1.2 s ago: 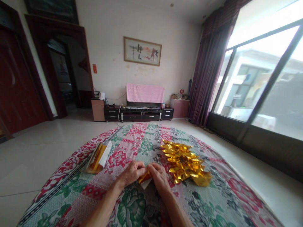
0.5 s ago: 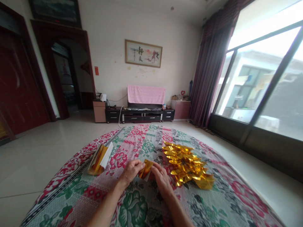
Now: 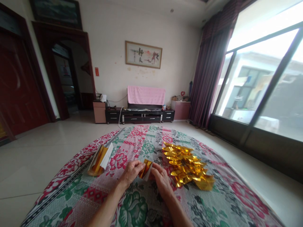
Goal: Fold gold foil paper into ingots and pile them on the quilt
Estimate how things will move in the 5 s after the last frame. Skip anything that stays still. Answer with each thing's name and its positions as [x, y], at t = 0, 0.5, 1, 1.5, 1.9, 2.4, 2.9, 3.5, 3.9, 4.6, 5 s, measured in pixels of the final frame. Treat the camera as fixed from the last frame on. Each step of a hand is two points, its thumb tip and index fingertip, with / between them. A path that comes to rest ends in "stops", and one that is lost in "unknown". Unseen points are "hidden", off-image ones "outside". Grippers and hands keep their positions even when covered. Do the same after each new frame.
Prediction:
gold foil paper sheet: [146, 170] [148, 172] [149, 172] [149, 172] [149, 172] [148, 173] [146, 173] [145, 178] [146, 172] [148, 172] [150, 173]
left hand: [145, 163]/[144, 169] [147, 165]/[146, 170] [147, 166]/[148, 170] [147, 166]/[148, 169] [148, 166]/[148, 168] [148, 166]/[148, 169] [145, 167]/[146, 167] [146, 170]/[148, 163] [141, 161]/[143, 156] [146, 172]/[149, 173] [146, 172]/[149, 174]
right hand: [150, 167]/[146, 163] [149, 167]/[147, 166] [149, 168]/[146, 168] [150, 168]/[147, 171] [151, 167]/[146, 167] [147, 169]/[147, 168] [149, 172]/[148, 164] [149, 168]/[148, 166] [153, 166]/[152, 162] [156, 167]/[154, 163] [157, 178]/[149, 173]

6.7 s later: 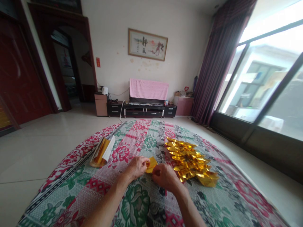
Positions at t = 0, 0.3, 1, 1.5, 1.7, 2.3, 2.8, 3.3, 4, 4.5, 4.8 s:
left hand: [144, 165]/[151, 163] [144, 166]/[151, 162] [145, 165]/[151, 161] [146, 166]/[151, 168] [146, 166]/[150, 169] [146, 169]/[150, 172] [149, 173]/[149, 173] [151, 165]/[146, 172] [151, 165]/[146, 172] [146, 166]/[150, 163] [148, 167]/[149, 165]
right hand: [156, 176]/[154, 178] [155, 176]/[154, 176] [158, 177]/[152, 178] [158, 165]/[157, 166] [161, 164]/[158, 162] [163, 173]/[156, 173] [163, 173]/[157, 171] [160, 167]/[157, 168] [159, 163]/[157, 168] [159, 165]/[158, 163] [158, 165]/[156, 163]

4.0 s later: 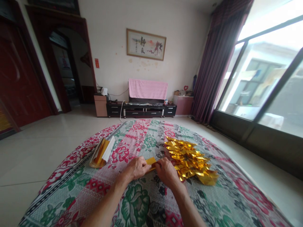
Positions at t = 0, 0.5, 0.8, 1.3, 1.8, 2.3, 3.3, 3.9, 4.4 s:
left hand: [150, 165]/[145, 172] [146, 166]/[149, 163] [148, 167]/[149, 165] [144, 167]/[147, 165] [141, 164]/[144, 166] [145, 169]/[145, 167] stops
right hand: [158, 163]/[157, 167] [158, 164]/[158, 163] [157, 165]/[156, 162] [154, 167]/[151, 170] [151, 167]/[151, 168] [153, 166]/[151, 168] [150, 171]/[147, 172] [149, 167]/[148, 170] [151, 166]/[151, 170]

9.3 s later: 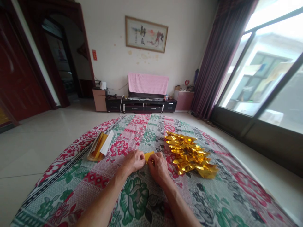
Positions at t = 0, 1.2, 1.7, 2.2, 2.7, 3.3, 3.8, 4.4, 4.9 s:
left hand: [144, 159]/[143, 161] [144, 160]/[145, 159] [142, 156]/[143, 156] [143, 159]/[143, 152] [143, 159]/[142, 159] [142, 154]/[144, 156] stops
right hand: [151, 160]/[150, 162] [156, 159]/[150, 157] [153, 161]/[150, 160] [153, 161]/[151, 160] [153, 162]/[150, 159] [153, 163]/[150, 159] [149, 168]/[144, 165] [146, 164]/[143, 164] [145, 164]/[144, 163]

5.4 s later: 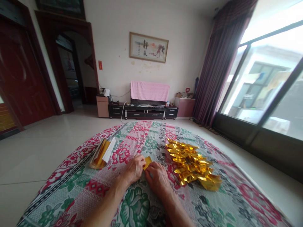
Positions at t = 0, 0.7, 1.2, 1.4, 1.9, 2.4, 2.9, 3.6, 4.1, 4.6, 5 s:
right hand: [147, 171]/[146, 173] [155, 172]/[149, 171] [155, 172]/[150, 171] [158, 171]/[152, 170] [156, 173]/[148, 173] [156, 173]/[149, 173] [156, 172]/[149, 173] [156, 173]/[147, 169] [155, 174]/[146, 169] [152, 169]/[148, 170] [150, 166]/[149, 169]

